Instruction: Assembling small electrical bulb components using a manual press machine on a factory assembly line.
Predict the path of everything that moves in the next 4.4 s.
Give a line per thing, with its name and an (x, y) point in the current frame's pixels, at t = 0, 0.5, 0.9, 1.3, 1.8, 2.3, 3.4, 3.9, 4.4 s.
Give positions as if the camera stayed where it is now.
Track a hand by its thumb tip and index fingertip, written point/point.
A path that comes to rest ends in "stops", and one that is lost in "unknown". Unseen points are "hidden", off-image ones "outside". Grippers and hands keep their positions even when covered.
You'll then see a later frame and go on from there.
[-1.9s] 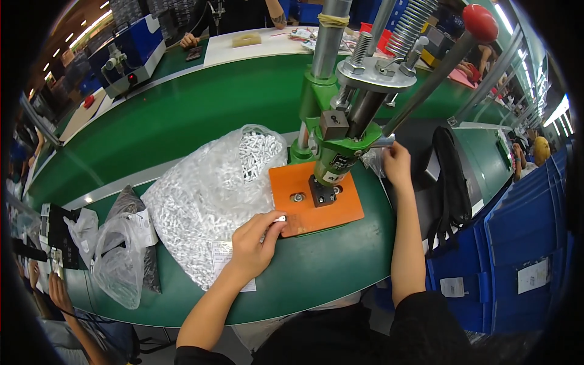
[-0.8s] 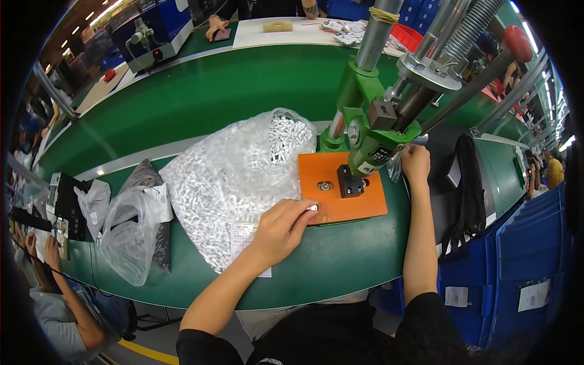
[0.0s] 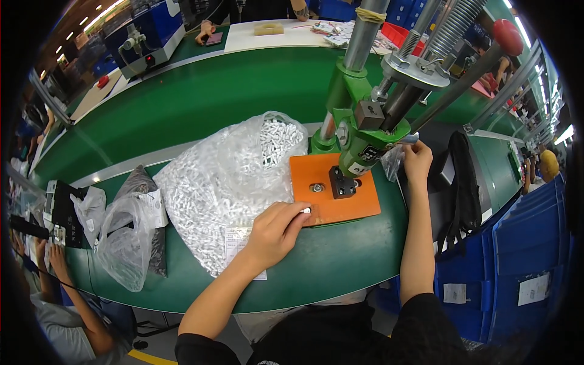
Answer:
small white plastic bulb housing: (306, 211) (306, 212) (305, 211) (306, 212) (308, 213) (309, 215) (311, 215) (304, 196) (330, 180)
tiny metal pin: hidden hidden hidden (400, 202) (315, 211) (313, 215) hidden hidden hidden
left hand: (304, 215)/(307, 205) (304, 215)/(307, 206) (305, 216)/(307, 205) (304, 216)/(307, 205) (306, 216)/(308, 207) (304, 222)/(307, 208) (305, 217)/(307, 207) (298, 202)/(301, 194) (322, 183)/(321, 177)
right hand: (405, 142)/(405, 143) (404, 142)/(403, 141) (438, 137)/(430, 131) (403, 201)/(400, 198) (322, 210)/(321, 208) (320, 215)/(320, 210) (322, 213)/(314, 217) (413, 149)/(408, 181) (407, 141)/(397, 166)

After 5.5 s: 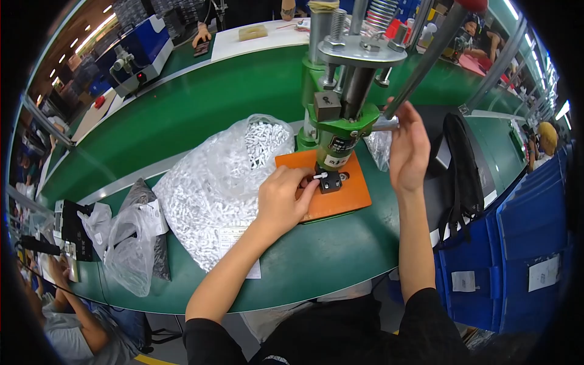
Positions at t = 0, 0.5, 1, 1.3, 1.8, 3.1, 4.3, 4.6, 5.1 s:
press lever with red knob: (429, 57) (454, 129) (404, 194) (397, 194) (421, 54) (420, 77) (429, 49) (418, 58) (418, 58)
small white plastic bulb housing: (320, 176) (324, 176) (324, 176) (323, 177) (321, 173) (115, 268) hidden hidden hidden
left hand: (315, 182)/(311, 175) (311, 182)/(312, 173) (313, 181)/(313, 174) (316, 182)/(313, 176) (313, 177)/(310, 174) (118, 273)/(118, 274) (257, 163)/(257, 158) (264, 161)/(263, 157) (271, 153)/(267, 145)
right hand: (417, 123)/(401, 99) (513, 152)/(492, 141) (395, 238)/(401, 245) (399, 225)/(402, 240) (441, 49)/(423, 42) (426, 57)/(415, 45) (416, 59)/(419, 35) (460, 65)/(462, 47) (157, 251)/(148, 247)

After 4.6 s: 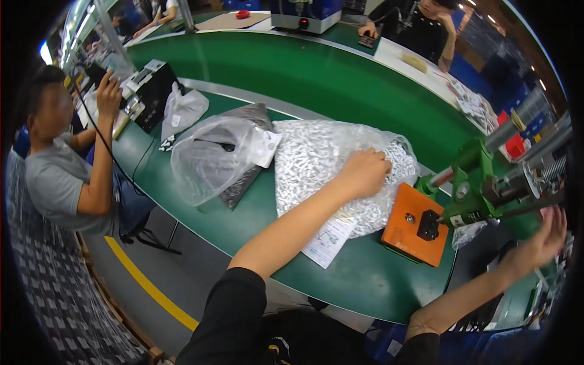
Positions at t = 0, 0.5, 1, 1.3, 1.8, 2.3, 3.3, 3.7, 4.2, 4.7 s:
small white plastic bulb housing: hidden hidden hidden hidden hidden (393, 222) (393, 238) (392, 239) (381, 229) (379, 224)
small black plastic insert: hidden hidden hidden hidden hidden (402, 226) (397, 240) (397, 241) hidden hidden
left hand: (383, 175)/(384, 172) (394, 174)/(394, 165) (388, 172)/(388, 164) (388, 174)/(386, 165) (383, 172)/(381, 163) (389, 224)/(396, 218) (389, 240)/(397, 232) (388, 243)/(397, 234) (378, 227)/(384, 225) (376, 223)/(383, 219)
right hand: (548, 216)/(556, 205) (257, 178)/(251, 168) (240, 150)/(240, 146) (242, 150)/(239, 147) (319, 203)/(316, 193) (401, 234)/(405, 226) (401, 244)/(402, 241) (401, 245)/(401, 241) (503, 243)/(502, 237) (467, 221)/(467, 222)

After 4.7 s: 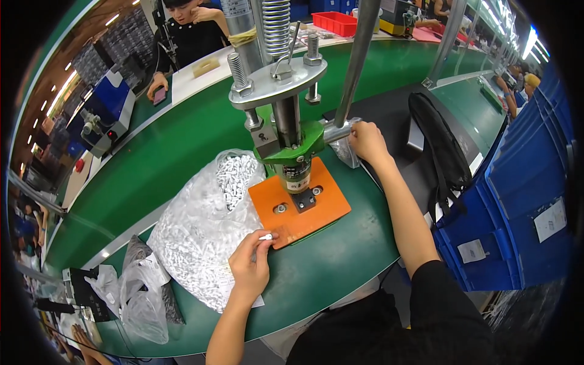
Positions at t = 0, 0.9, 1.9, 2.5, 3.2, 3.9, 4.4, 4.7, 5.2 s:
small white plastic bulb housing: (266, 237) (273, 235) (282, 239) (286, 239) (287, 240) (284, 248) (282, 240) stops
left hand: (263, 240)/(265, 231) (270, 238)/(271, 231) (284, 243)/(278, 234) (283, 243)/(279, 235) (282, 253)/(279, 235) (285, 249)/(280, 239) (277, 241)/(275, 235) stops
right hand: (350, 133)/(353, 134) (362, 126)/(364, 125) (309, 234)/(302, 230) (297, 235)/(293, 230) (297, 240)/(293, 234) (293, 246)/(287, 239) (291, 246)/(282, 233) (289, 245)/(278, 226) (292, 249)/(279, 229)

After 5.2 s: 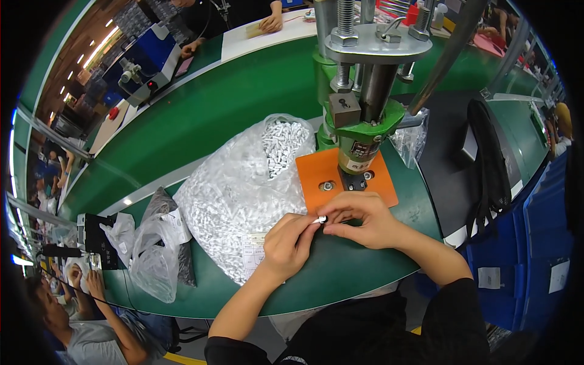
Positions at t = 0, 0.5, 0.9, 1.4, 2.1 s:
small white plastic bulb housing: (320, 220) (314, 214) (335, 180) (341, 176) (346, 177)
left hand: (315, 223)/(314, 215) (308, 215)/(309, 209) (328, 187)/(325, 180) (334, 182)/(332, 176) (335, 190)/(340, 177)
right hand: (330, 232)/(321, 208) (331, 245)/(340, 235) (316, 279)/(326, 266) (313, 273)/(321, 263) (314, 271)/(319, 263)

